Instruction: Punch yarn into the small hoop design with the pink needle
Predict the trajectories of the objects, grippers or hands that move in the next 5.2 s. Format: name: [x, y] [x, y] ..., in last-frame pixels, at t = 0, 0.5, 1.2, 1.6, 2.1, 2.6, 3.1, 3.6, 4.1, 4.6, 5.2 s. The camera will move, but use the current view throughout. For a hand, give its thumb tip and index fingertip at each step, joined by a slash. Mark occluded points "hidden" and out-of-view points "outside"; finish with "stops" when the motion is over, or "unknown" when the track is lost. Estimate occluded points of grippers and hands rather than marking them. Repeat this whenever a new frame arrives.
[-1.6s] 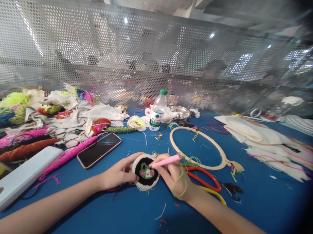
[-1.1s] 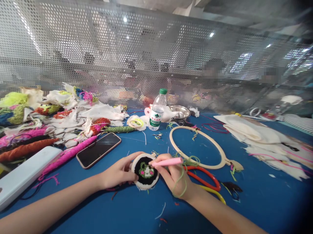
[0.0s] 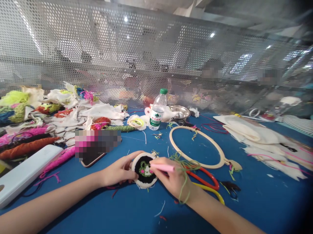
pink punch needle with green yarn: [162, 167] [165, 161] [170, 158] [161, 166] [166, 155] [155, 169] [160, 176] [159, 171] [167, 173] [168, 173] [162, 177]
left hand: [139, 178]/[149, 156] [139, 178]/[148, 156] [138, 177]/[148, 156] [140, 178]/[148, 155] [140, 178]/[148, 156] [141, 173]/[144, 153] [140, 158]/[141, 160] [141, 164]/[139, 162] [141, 163]/[139, 163] [141, 162]/[140, 162] [142, 162]/[143, 160]
right hand: [154, 168]/[151, 167] [154, 163]/[152, 166] [159, 161]/[156, 163] [151, 166]/[153, 169] [152, 161]/[155, 164] [150, 166]/[146, 164] [152, 170]/[145, 169] [151, 171]/[146, 167] [154, 172]/[152, 167] [155, 173]/[152, 167] [150, 173]/[149, 170]

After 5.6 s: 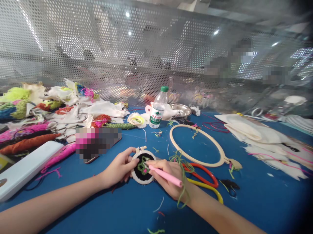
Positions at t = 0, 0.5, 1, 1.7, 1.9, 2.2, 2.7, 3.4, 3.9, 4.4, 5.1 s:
small embroidery hoop with black design: [144, 167] [144, 167] [145, 167] [144, 167] [144, 167] [144, 167] [144, 167] [142, 166] [140, 169] stops
pink punch needle with green yarn: [165, 175] [166, 174] [160, 174] [159, 167] [162, 170] [166, 173] [167, 171] [161, 170] [163, 175] [166, 176] [161, 177]
left hand: [141, 158]/[141, 156] [142, 158]/[141, 156] [142, 160]/[143, 155] [142, 159]/[142, 150] [142, 158]/[143, 149] [141, 159]/[143, 148] [142, 159]/[143, 148] [139, 158]/[142, 147] [139, 158]/[144, 150] [140, 159]/[146, 153] [141, 158]/[146, 153]
right hand: [151, 171]/[151, 168] [152, 170]/[151, 168] [148, 169]/[150, 171] [148, 166]/[147, 166] [153, 169]/[150, 168] [154, 171]/[151, 168] [155, 171]/[152, 168] [147, 169]/[146, 168] [151, 173]/[148, 171] [152, 174]/[152, 174] [149, 173]/[151, 177]

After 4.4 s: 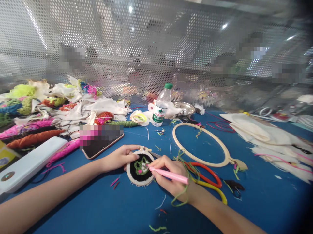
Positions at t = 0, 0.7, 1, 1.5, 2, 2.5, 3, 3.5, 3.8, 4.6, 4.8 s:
pink punch needle with green yarn: [169, 174] [163, 175] [156, 180] [167, 196] [166, 183] [163, 186] [167, 189] [168, 190] [168, 189] [170, 182] [170, 181]
right hand: [154, 171]/[155, 172] [151, 170]/[153, 175] [146, 171]/[151, 179] [154, 177]/[157, 190] [152, 173]/[156, 181] [151, 174]/[155, 181] [153, 177]/[158, 183] [154, 177]/[159, 183] [154, 178]/[159, 183] [154, 174]/[159, 177] [154, 173]/[159, 177]

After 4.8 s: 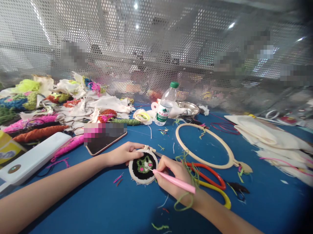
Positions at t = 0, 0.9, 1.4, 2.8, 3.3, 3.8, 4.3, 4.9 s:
pink punch needle with green yarn: [174, 181] [170, 179] [170, 190] [164, 190] [175, 197] [176, 194] [165, 189] [168, 155]
left hand: [146, 154]/[151, 151] [148, 154]/[152, 153] [147, 155]/[151, 152] [150, 158]/[157, 156] [146, 156]/[151, 153] [147, 156]/[151, 153] [149, 159]/[156, 154] [145, 156]/[148, 145]
right hand: [157, 171]/[163, 176] [152, 171]/[160, 178] [156, 175]/[162, 187] [153, 173]/[156, 184] [159, 178]/[165, 191] [160, 179]/[167, 190] [150, 175]/[152, 182] [159, 160]/[154, 159]

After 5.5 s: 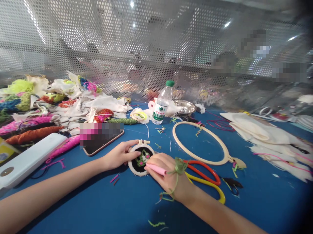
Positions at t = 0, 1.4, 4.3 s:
pink punch needle with green yarn: [156, 169] [165, 155] [159, 165]
left hand: [143, 154]/[148, 145] [141, 153]/[143, 146] [137, 157]/[140, 148]
right hand: [149, 167]/[146, 167] [156, 158]/[153, 159] [150, 166]/[149, 165]

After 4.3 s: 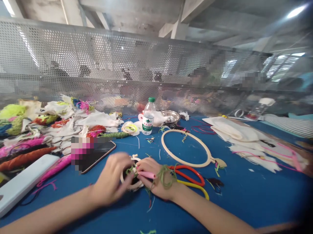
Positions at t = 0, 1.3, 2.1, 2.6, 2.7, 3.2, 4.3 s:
pink punch needle with green yarn: [147, 174] [149, 170] [151, 164] [146, 178] [149, 172] [154, 163] [150, 169]
left hand: [127, 169]/[130, 161] [135, 169]/[137, 153] [133, 163]/[137, 153] stops
right hand: [140, 176]/[138, 176] [141, 174]/[138, 174] [145, 168]/[143, 170] [138, 179]/[137, 178] [140, 174]/[140, 174] [146, 166]/[144, 169] [142, 172]/[141, 173]

